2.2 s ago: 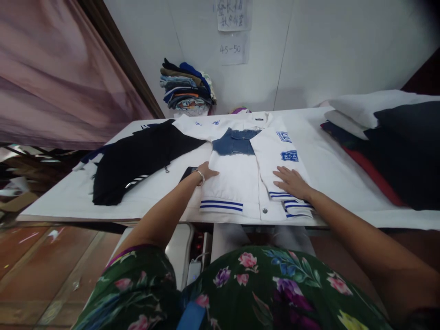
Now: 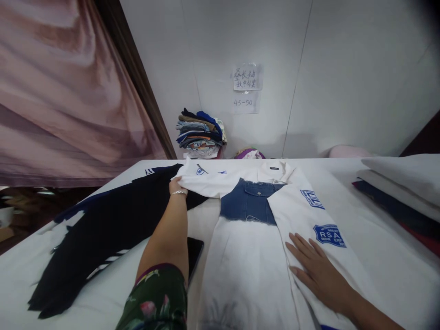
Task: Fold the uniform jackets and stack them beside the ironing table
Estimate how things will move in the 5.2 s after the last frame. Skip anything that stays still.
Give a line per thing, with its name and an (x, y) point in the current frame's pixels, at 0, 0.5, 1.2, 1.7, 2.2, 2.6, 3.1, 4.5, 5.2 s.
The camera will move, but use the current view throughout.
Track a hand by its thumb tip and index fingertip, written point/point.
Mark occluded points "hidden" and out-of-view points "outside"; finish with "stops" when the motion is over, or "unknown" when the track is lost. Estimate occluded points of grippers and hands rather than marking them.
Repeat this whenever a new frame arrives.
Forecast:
white jacket with blue stripes and patches: (267, 226) (268, 230) (276, 248) (282, 246) (293, 274) (293, 256) (305, 244) (298, 239) (313, 260)
left hand: (182, 174)/(181, 169) (166, 169)/(171, 164) (268, 214)/(271, 209) (235, 264)/(236, 246) (213, 301)/(202, 273) (285, 324)/(277, 289) (314, 270)/(306, 270) unknown
right hand: (294, 272)/(285, 245) (294, 270)/(285, 245) (309, 221)/(296, 200) (309, 206)/(303, 198) (294, 106)/(282, 110) (334, 74)/(319, 81) unknown

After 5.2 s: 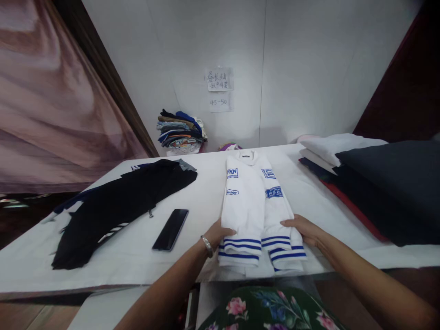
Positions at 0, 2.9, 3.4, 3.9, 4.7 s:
left hand: (237, 233)/(236, 218) (209, 181)/(211, 180) (206, 195)/(205, 194) (207, 184)/(203, 185) (225, 196)/(224, 187)
right hand: (280, 225)/(275, 220) (296, 176)/(292, 175) (301, 183)/(298, 182) (295, 179)/(294, 180) (288, 183)/(287, 178)

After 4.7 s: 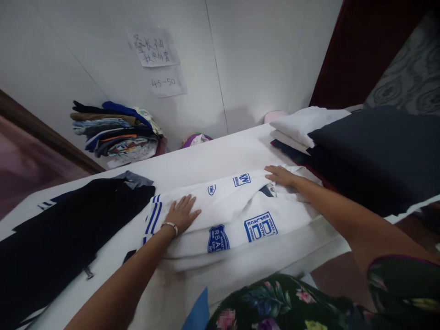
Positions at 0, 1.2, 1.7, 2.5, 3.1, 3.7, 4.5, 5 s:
left hand: (197, 211)/(195, 198) (204, 214)/(200, 203) (180, 213)/(176, 210) (206, 211)/(199, 202) (206, 211)/(199, 201) (206, 211)/(198, 201) (206, 211)/(198, 202) (208, 213)/(201, 203)
right hand: (266, 176)/(263, 169) (234, 216)/(231, 201) (236, 216)/(233, 202) (248, 216)/(243, 199) (292, 210)/(290, 193) (284, 183)/(276, 180) (263, 182)/(268, 174) (241, 191)/(241, 179)

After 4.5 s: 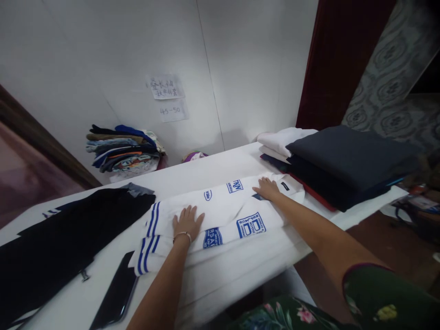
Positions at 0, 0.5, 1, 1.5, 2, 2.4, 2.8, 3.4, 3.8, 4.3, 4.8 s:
right hand: (254, 188)/(259, 182) (234, 195)/(234, 186) (234, 206)/(233, 196) (233, 206)/(233, 196) unknown

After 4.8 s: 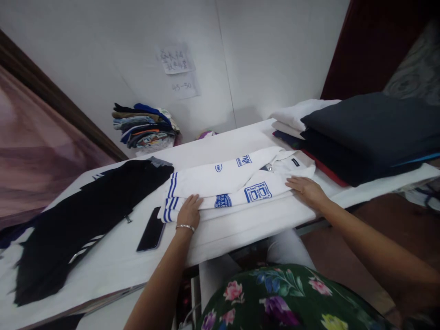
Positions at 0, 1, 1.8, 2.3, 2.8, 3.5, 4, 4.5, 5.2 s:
left hand: (194, 210)/(204, 199) (197, 198)/(196, 195) (191, 173)/(190, 174) (205, 175)/(205, 172) (207, 178)/(208, 175) (207, 178)/(208, 175) (207, 178)/(208, 175) (208, 178)/(209, 174) (202, 178)/(200, 172)
right hand: (294, 188)/(284, 184) (240, 189)/(236, 179) (240, 192)/(236, 181) (239, 190)/(236, 179) (259, 151)/(259, 150) (269, 152)/(271, 149) (249, 156)/(251, 152) (257, 152)/(260, 149) (237, 185)/(236, 175)

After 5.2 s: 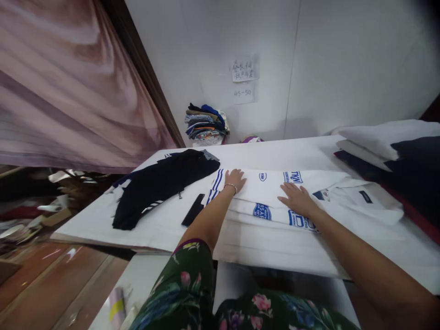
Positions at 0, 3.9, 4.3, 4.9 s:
white jacket with blue stripes and patches: (282, 198) (324, 196) (327, 194) (330, 197)
left hand: (244, 178)/(244, 173) (345, 192)/(333, 180) (348, 194)/(336, 180) (330, 185)/(325, 176)

